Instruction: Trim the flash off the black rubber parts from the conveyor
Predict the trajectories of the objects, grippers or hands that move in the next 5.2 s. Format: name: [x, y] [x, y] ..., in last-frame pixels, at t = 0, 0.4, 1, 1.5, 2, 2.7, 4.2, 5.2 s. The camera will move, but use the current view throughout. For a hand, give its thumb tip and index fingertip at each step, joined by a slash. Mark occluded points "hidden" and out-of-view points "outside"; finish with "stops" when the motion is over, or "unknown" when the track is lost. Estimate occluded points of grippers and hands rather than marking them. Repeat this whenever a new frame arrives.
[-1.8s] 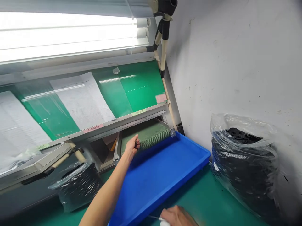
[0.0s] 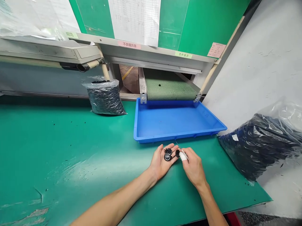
thin metal trimming knife: [183, 153] [174, 152] [172, 152] [172, 148] [170, 153] [167, 153] [196, 151] outside
handful of black rubber parts: [168, 154] [170, 157] [170, 158] [171, 159] [171, 160] [172, 160] [174, 159] [180, 160]
left hand: [164, 145]/[172, 144] [167, 146]/[175, 147] [168, 145]/[175, 151] [168, 145]/[176, 151] [167, 144]/[176, 151] [168, 144]/[176, 151] [173, 150]/[182, 153] [177, 151]/[184, 155]
right hand: [182, 153]/[178, 153] [180, 156]/[169, 149] [176, 154]/[172, 157] [177, 152]/[174, 155] [175, 155]/[170, 158] [176, 156]/[170, 159] [198, 157]/[193, 155] outside

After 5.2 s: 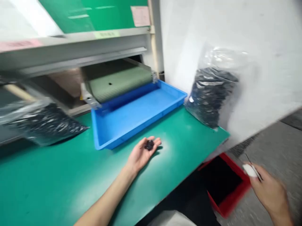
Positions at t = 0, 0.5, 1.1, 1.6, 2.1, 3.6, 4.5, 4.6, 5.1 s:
thin metal trimming knife: [253, 168] [147, 148] [153, 144] [156, 140] [146, 146] [147, 141] [152, 139] [153, 140] [170, 129]
handful of black rubber parts: [149, 145] [146, 147] [146, 148] [148, 148] [142, 143] [143, 144] [145, 151] [145, 152] [143, 145]
left hand: [145, 139]/[151, 138] [143, 139]/[149, 140] [147, 142]/[150, 142] [147, 140]/[152, 142] [138, 137]/[144, 137] [141, 137]/[145, 139] [147, 140]/[149, 148] [147, 141]/[149, 147] [144, 139]/[145, 145]
right hand: [245, 168]/[241, 161] [156, 149]/[146, 149] [157, 147]/[152, 148] [158, 142]/[154, 143] [147, 149]/[144, 147] [153, 143]/[144, 141] [150, 145]/[148, 146] [150, 144]/[147, 145] [165, 135]/[166, 135]

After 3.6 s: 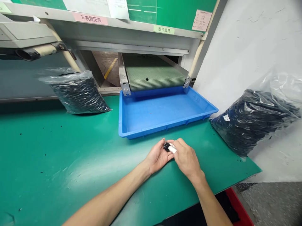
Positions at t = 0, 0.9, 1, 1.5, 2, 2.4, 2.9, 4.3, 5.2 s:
thin metal trimming knife: [172, 145] [180, 146] [180, 147] [202, 142] [276, 212] [230, 177] [190, 146] [174, 143] [235, 185]
handful of black rubber parts: [167, 147] [170, 155] [170, 156] [170, 148] [172, 148] [173, 152] [171, 155] [169, 146] [169, 147]
round black rubber part: hidden hidden hidden hidden hidden hidden [181, 153] [196, 150] [196, 150]
left hand: [166, 139]/[171, 142] [176, 145]/[174, 153] [175, 146]/[174, 152] [173, 143]/[170, 149] [177, 145]/[176, 147] [176, 145]/[174, 152] [174, 143]/[177, 153] [166, 138]/[174, 142] [171, 142]/[175, 142]
right hand: [178, 150]/[168, 144] [176, 152]/[173, 151] [176, 150]/[172, 150] [196, 147]/[194, 147] [277, 216]/[274, 219] [221, 175]/[216, 169] [186, 151]/[183, 152] [177, 145]/[172, 141] [231, 184]/[223, 173]

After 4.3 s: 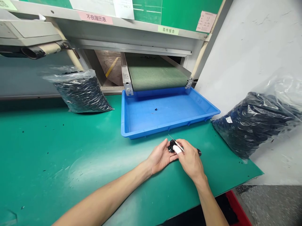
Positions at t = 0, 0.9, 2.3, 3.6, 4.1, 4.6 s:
thin metal trimming knife: [177, 144] [238, 188] [186, 145] [189, 153] [186, 158] [185, 147]
handful of black rubber parts: [171, 147] [172, 148] [180, 156] [175, 158] [173, 154] [180, 154]
left hand: [169, 139]/[177, 143] [174, 143]/[177, 143] [182, 152]/[182, 152] [180, 148]/[183, 154] [171, 141]/[179, 146] [180, 150]/[183, 150]
right hand: [179, 146]/[174, 142] [234, 187]/[226, 175] [184, 152]/[182, 154] [187, 156]/[182, 152] [184, 157]/[179, 150] [184, 152]/[180, 151]

